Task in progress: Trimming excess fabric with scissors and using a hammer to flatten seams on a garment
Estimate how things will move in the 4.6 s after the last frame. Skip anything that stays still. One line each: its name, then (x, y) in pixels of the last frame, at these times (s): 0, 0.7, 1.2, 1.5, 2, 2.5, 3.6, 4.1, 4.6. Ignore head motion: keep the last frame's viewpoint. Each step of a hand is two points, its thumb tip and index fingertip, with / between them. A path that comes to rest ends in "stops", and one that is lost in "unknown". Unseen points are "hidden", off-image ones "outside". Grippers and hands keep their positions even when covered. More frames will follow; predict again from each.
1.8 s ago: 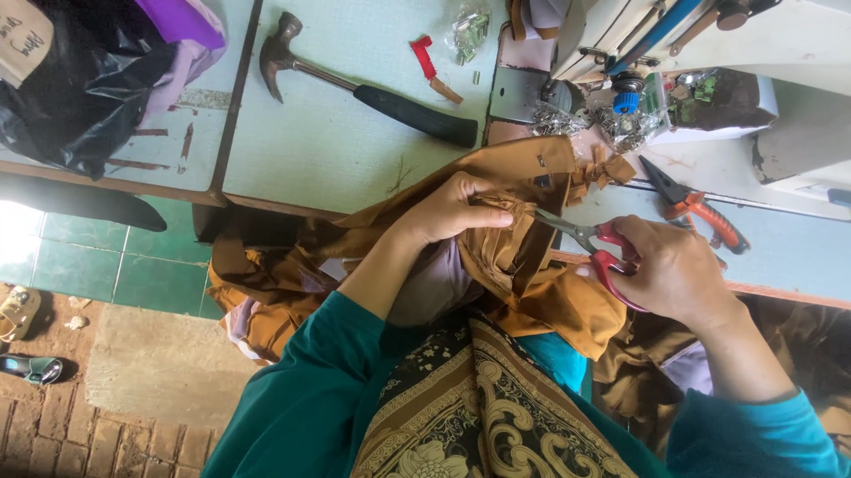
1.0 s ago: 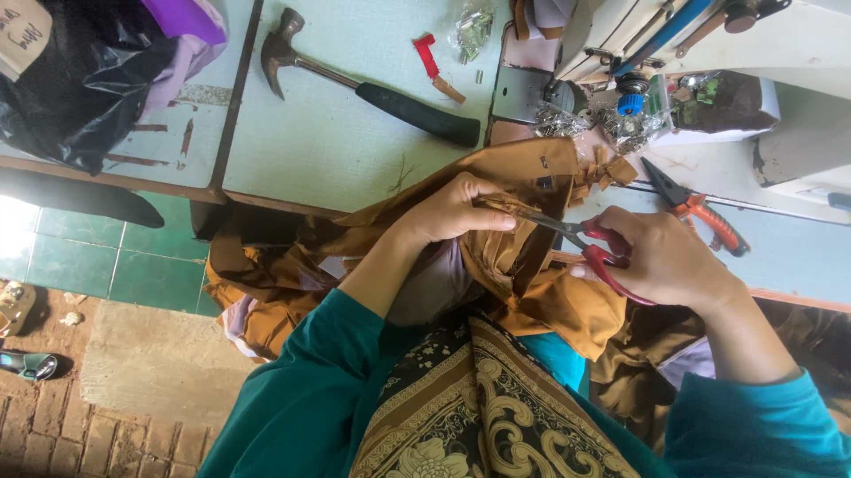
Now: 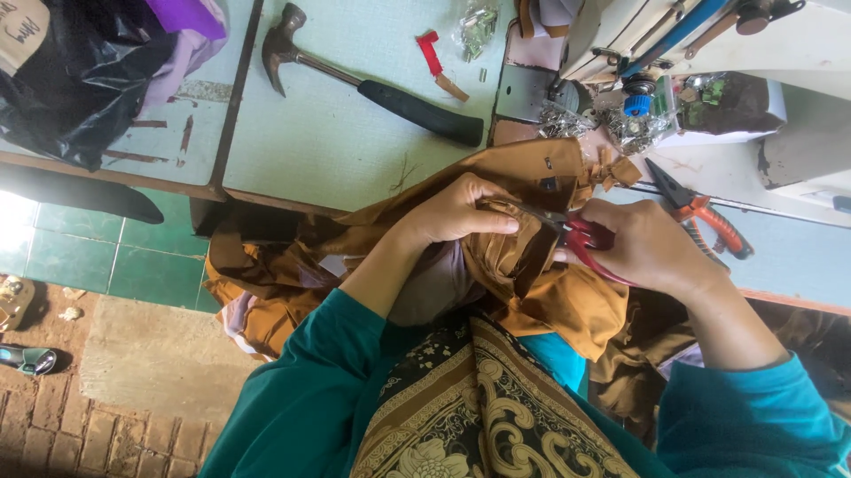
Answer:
red-handled scissors: (569, 231) (696, 225) (781, 235) (777, 228) (795, 231) stops
brown garment with lilac lining: (473, 255) (478, 258) (487, 269) (487, 267) (480, 265) (482, 259) (483, 257) (494, 254) (492, 252)
left hand: (516, 228)/(524, 222) (518, 235)/(525, 229) (522, 228)/(494, 239) (516, 221)/(525, 201) (502, 217)/(519, 176) (479, 186)/(482, 174) (483, 200)/(497, 199) (514, 191)/(502, 192) (507, 192)/(498, 189)
right hand: (574, 248)/(572, 227) (684, 255)/(715, 224) (774, 261)/(789, 235) (781, 248)/(802, 222) (516, 248)/(518, 225) (530, 204)/(549, 227) (537, 222)/(524, 226) (553, 212)/(556, 201) (522, 200)/(543, 211)

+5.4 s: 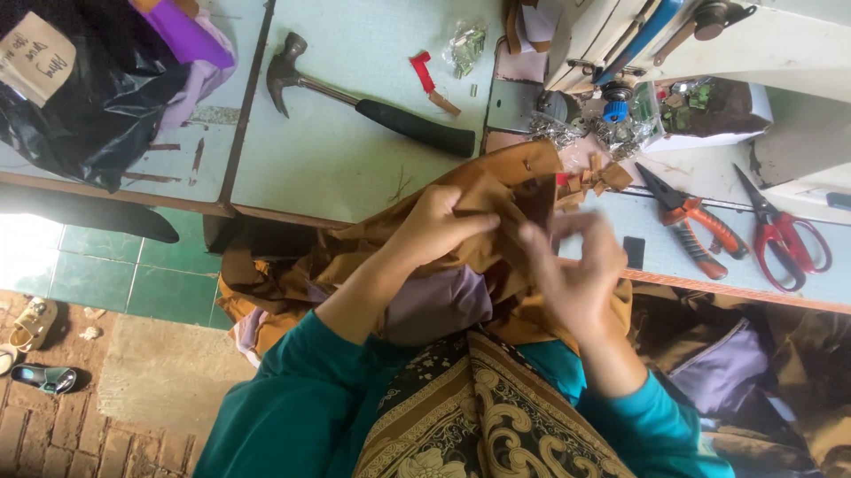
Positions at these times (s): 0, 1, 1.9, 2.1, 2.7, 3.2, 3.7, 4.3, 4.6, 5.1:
brown garment with lilac lining: (473, 260) (477, 269) (482, 278) (481, 278) (471, 276) (469, 275) (475, 270) stops
left hand: (503, 223)/(474, 229) (518, 207)/(506, 185) (514, 228)/(523, 207) (512, 231)/(513, 210) (498, 227)/(502, 211) (498, 240)/(502, 221) (499, 219)/(501, 210) (490, 213)/(479, 169) (498, 216)/(486, 178) (502, 213)/(511, 209)
right hand: (523, 229)/(550, 231) (521, 235)/(535, 240) (524, 240)/(525, 239) (519, 234)/(528, 221) (500, 232)/(510, 232) (500, 244)/(508, 238) (508, 234)/(516, 227) (513, 224)/(509, 211) (511, 227)/(509, 219) (512, 220)/(508, 206)

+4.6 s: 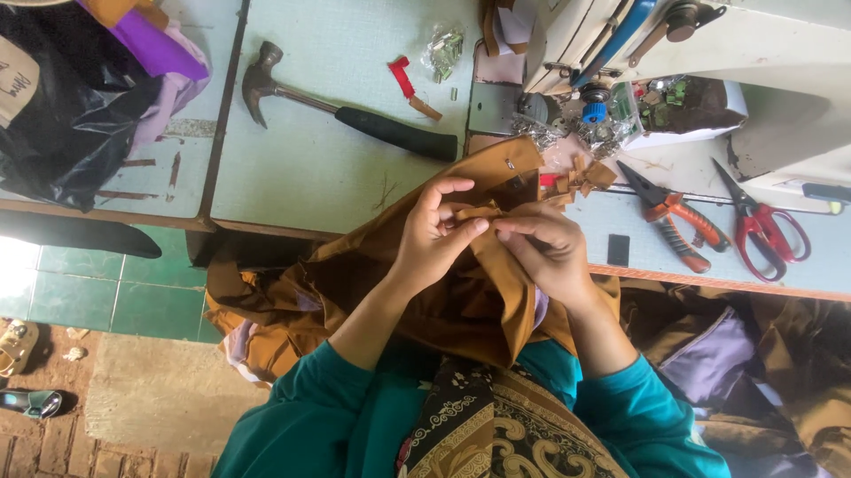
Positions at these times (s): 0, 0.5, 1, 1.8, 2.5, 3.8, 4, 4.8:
small metal hook fastener: hidden hidden hidden hidden hidden (521, 196) (491, 234) (488, 259)
left hand: (485, 222)/(471, 184) (488, 219)/(497, 215) (484, 204)/(489, 201) (479, 206)/(486, 203) (478, 205)/(480, 194) (478, 209)/(483, 198) (481, 211)/(488, 184) (492, 223)/(487, 190)
right hand: (498, 233)/(496, 224) (499, 225)/(494, 212) (639, 106)/(619, 106) (622, 121)/(634, 132) (621, 127)/(637, 136) (531, 197)/(519, 192) (494, 234)/(489, 226) (498, 260)/(497, 260)

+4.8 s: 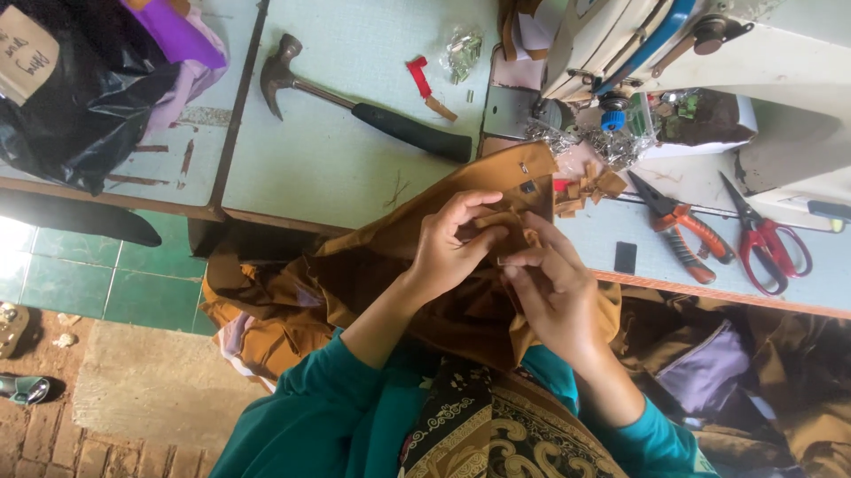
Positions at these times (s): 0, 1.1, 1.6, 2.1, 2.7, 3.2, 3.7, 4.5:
brown garment with lilac lining: (471, 285) (474, 289) (480, 296) (490, 300) (495, 299) (498, 299) (505, 305) (508, 308)
small metal hook fastener: (501, 262) (510, 248) (513, 252) (521, 255) (524, 252) hidden hidden hidden
left hand: (505, 226)/(502, 193) (501, 237)/(508, 221) (506, 250)/(515, 225) (512, 253)/(525, 230) (515, 249)/(532, 231) (516, 243)/(531, 233) (546, 248)/(529, 266) (541, 252)/(532, 264)
right hand: (511, 263)/(510, 263) (513, 253)/(515, 247) (514, 258)/(519, 252) (526, 257)/(529, 256) (529, 253)/(550, 240) (529, 248)/(539, 247) (561, 264)/(559, 265) (573, 262)/(562, 266)

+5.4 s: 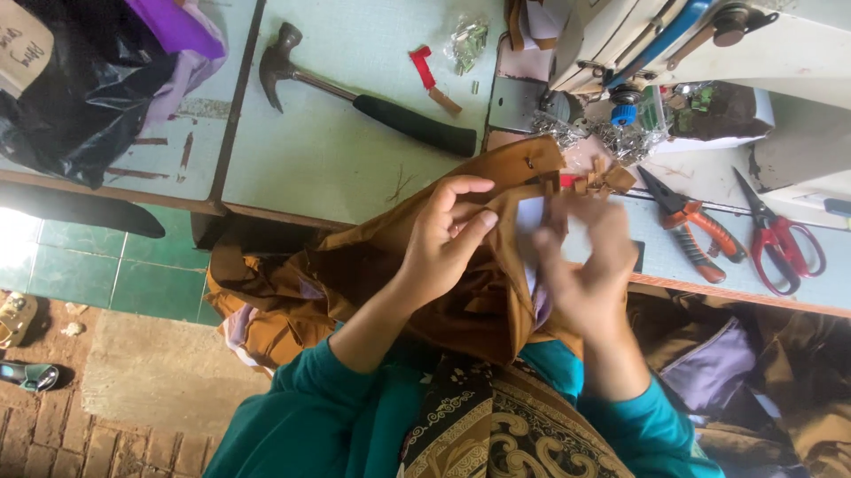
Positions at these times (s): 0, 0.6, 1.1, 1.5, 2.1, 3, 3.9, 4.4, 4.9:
brown garment with lilac lining: (471, 285) (472, 281) (476, 281) (481, 283) (483, 283) (505, 293) (491, 287) (494, 298) (502, 308)
small metal hook fastener: hidden hidden hidden hidden hidden hidden (563, 234) (567, 249) (574, 256)
left hand: (491, 218)/(488, 188) (505, 217)/(501, 181) (513, 228)/(498, 181) (517, 229)/(508, 192) (511, 221)/(489, 192) (534, 233)/(546, 190) (561, 226)/(564, 223) (566, 258)/(566, 235) (567, 262)/(578, 234)
right hand: (542, 231)/(560, 201) (520, 239)/(511, 225) (528, 226)/(524, 222) (544, 220)/(538, 217) (542, 215)/(533, 219) (547, 234)/(564, 230) (585, 234)/(587, 228) (591, 244)/(585, 246) (570, 260)/(581, 255)

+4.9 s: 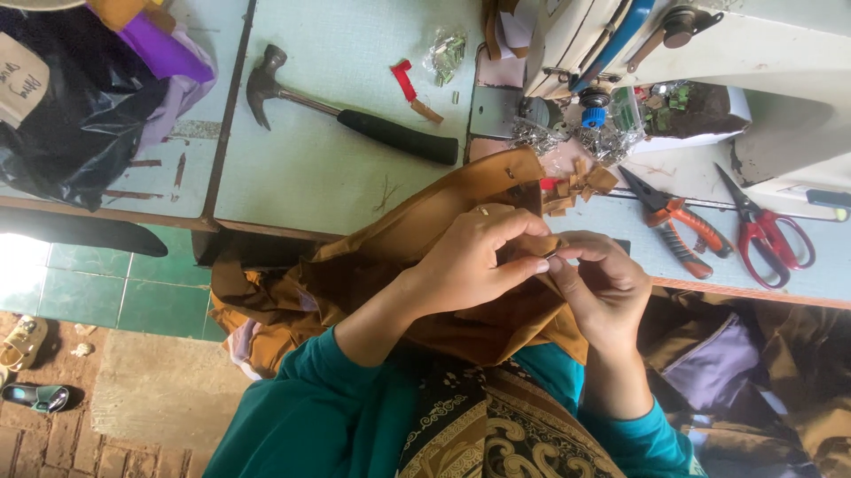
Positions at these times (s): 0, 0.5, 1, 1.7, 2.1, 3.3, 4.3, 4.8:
brown garment with lilac lining: (484, 311) (492, 316) (495, 321) (498, 325) (498, 327) (474, 292) (475, 289) (483, 298)
left hand: (543, 262)/(551, 235) (547, 248)/(545, 246) (541, 244)/(538, 247) (556, 256)/(554, 257) (555, 250)/(555, 253) (497, 237)/(492, 201) (506, 237)/(512, 226) (521, 246)/(519, 224)
right hand: (551, 261)/(561, 255) (537, 262)/(553, 255) (538, 267)/(548, 266) (544, 274)/(551, 273) (547, 268)/(570, 255) (568, 217)/(580, 191) (537, 238)/(524, 235) (531, 239)/(528, 237)

